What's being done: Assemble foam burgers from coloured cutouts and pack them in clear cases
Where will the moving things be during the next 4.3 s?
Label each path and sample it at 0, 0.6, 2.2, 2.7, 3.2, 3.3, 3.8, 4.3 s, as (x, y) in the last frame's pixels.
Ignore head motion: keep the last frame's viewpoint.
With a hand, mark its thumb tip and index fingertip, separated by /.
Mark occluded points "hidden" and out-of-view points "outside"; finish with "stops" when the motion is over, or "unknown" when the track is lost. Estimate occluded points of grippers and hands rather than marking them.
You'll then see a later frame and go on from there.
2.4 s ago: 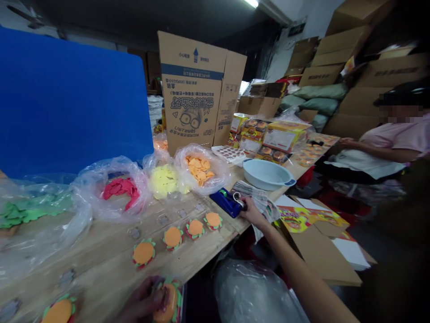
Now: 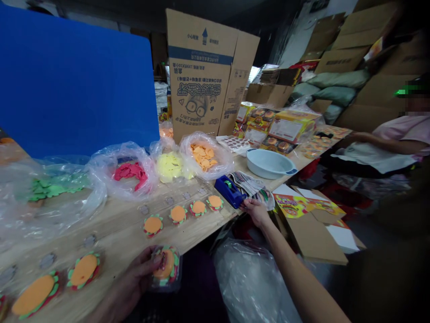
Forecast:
foam burger in clear case: (165, 267) (152, 260) (113, 237) (116, 222) stops
foam burger in clear case: (153, 226) (153, 226) (153, 226) (153, 226) (159, 235) (160, 237) (165, 244) (165, 245)
left hand: (163, 258)/(165, 250) (149, 259)/(147, 245) (110, 236)/(119, 226) (124, 211)/(119, 212) (141, 215)/(143, 214) (147, 229)/(149, 228) (157, 273)/(162, 242) (158, 273)/(162, 245)
right hand: (242, 202)/(246, 204) (175, 246)/(178, 235) (143, 252)/(142, 273) (158, 245)/(157, 251) (162, 245)/(163, 255) (164, 248)/(165, 257) (180, 248)/(176, 237) (176, 247)/(167, 239)

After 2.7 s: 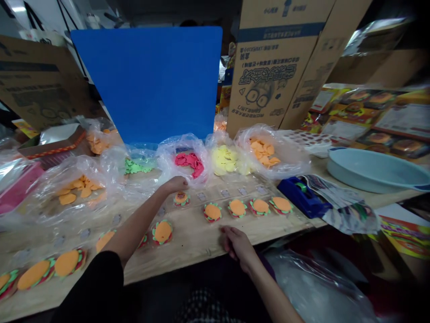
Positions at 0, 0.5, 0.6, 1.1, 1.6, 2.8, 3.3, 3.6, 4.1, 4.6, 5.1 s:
foam burger in clear case: (213, 213) (220, 219) (221, 222) (226, 229) (226, 230) (230, 230) (226, 236) (223, 227) (232, 236) (242, 258) (246, 266)
left hand: (190, 190)/(186, 191) (208, 197)/(208, 197) (217, 210)/(217, 210) (230, 252)/(233, 225) (229, 252)/(233, 228) (233, 233)/(232, 227) (235, 247)/(225, 225) (236, 234)/(231, 227) (249, 255)/(236, 225) (258, 288)/(253, 244) (259, 297)/(258, 254)
right hand: (224, 227)/(221, 233) (229, 229)/(230, 238) (232, 232)/(232, 241) (246, 238)/(240, 225) (241, 235)/(230, 225) (241, 227)/(241, 236) (243, 233)/(243, 241) (242, 238)/(242, 250) (259, 237)/(254, 248) (249, 247)/(256, 257) (249, 253)/(257, 267)

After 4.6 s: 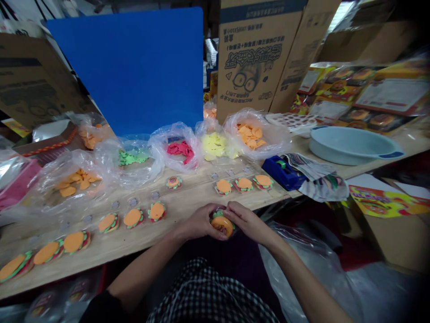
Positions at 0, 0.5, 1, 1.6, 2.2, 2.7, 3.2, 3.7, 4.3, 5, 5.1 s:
foam burger in clear case: (222, 224) (225, 229) (225, 228) (229, 232) (223, 217) (221, 197) (225, 194) (224, 198) (227, 204) (238, 255) (237, 270)
left hand: (228, 240)/(228, 211) (230, 246)/(232, 218) (231, 247)/(233, 219) (233, 250)/(238, 222) (229, 228)/(231, 215) (221, 191)/(224, 192) (226, 189)/(227, 191) (228, 203)/(223, 193) (230, 205)/(226, 198) (242, 271)/(238, 239) (240, 290)/(236, 259)
right hand: (223, 212)/(229, 219) (222, 215)/(229, 225) (230, 219)/(237, 228) (225, 215)/(232, 226) (235, 208)/(240, 218) (238, 201)/(233, 213) (227, 205)/(225, 211) (239, 204)/(235, 209) (241, 204)/(241, 214) (251, 249)/(254, 256) (247, 265)/(252, 272)

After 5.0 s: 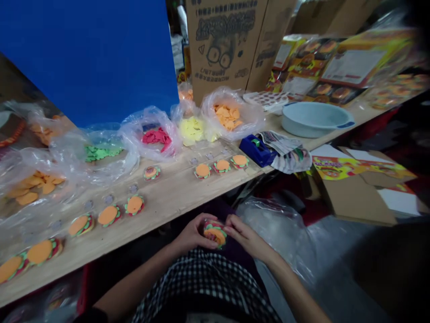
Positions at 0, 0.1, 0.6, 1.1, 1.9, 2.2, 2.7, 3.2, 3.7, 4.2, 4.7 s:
foam burger in clear case: (215, 236) (215, 249) (214, 276) (214, 284) (216, 285) (217, 288) (218, 289) (219, 291) (220, 292) (220, 293) (221, 283)
left hand: (218, 250)/(215, 221) (217, 267)/(215, 239) (217, 264)/(222, 264) (218, 271)/(222, 274) (223, 274)/(226, 279) (222, 276)/(224, 280) (225, 277)/(225, 280) (226, 281)/(224, 284) (224, 279)/(224, 283) (223, 280)/(223, 285) (222, 270)/(222, 266)
right hand: (226, 228)/(230, 234) (224, 243)/(228, 248) (222, 267)/(227, 272) (221, 275)/(227, 284) (222, 279)/(227, 288) (222, 281)/(227, 290) (223, 282)/(228, 288) (223, 288)/(232, 295) (222, 288)/(229, 293) (222, 289)/(228, 297) (226, 273)/(232, 283)

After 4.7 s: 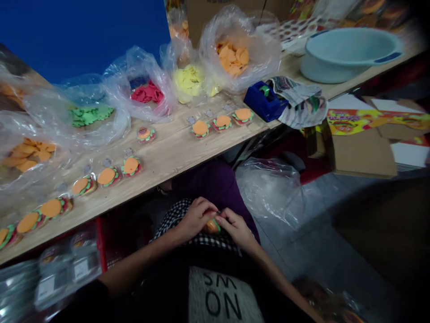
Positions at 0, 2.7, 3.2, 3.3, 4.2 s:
foam burger in clear case: (213, 225) (236, 222) (238, 213) (236, 211) (183, 154)
left hand: (214, 216)/(215, 213) (238, 211)/(247, 208) (236, 206)/(239, 200) (233, 202)/(235, 196) (180, 150)/(178, 142)

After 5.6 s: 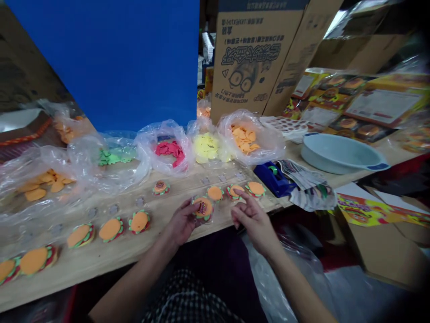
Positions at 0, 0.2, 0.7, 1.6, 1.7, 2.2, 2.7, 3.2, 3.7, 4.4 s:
foam burger in clear case: (204, 210) (200, 212) (191, 212) (182, 187) stops
foam burger in clear case: (215, 193) (215, 193) (215, 193) (215, 193) (215, 193) (218, 204) (211, 209) (205, 211) (206, 217) (210, 249)
left hand: (200, 205)/(200, 201) (198, 207)/(199, 204) (189, 209)/(188, 202) (186, 180)/(186, 177) (191, 174)/(191, 173) (205, 179)/(205, 181) (209, 195)/(212, 188) (211, 218)/(214, 206) (207, 215)/(201, 199) (215, 257)/(217, 237)
right hand: (236, 207)/(236, 191) (216, 211)/(220, 201) (220, 214)/(220, 218) (222, 213)/(221, 212) (224, 210)/(222, 211) (227, 208)/(228, 218) (221, 211)/(222, 221) (218, 212)/(212, 222) (220, 218)/(219, 229) (221, 242)/(227, 253)

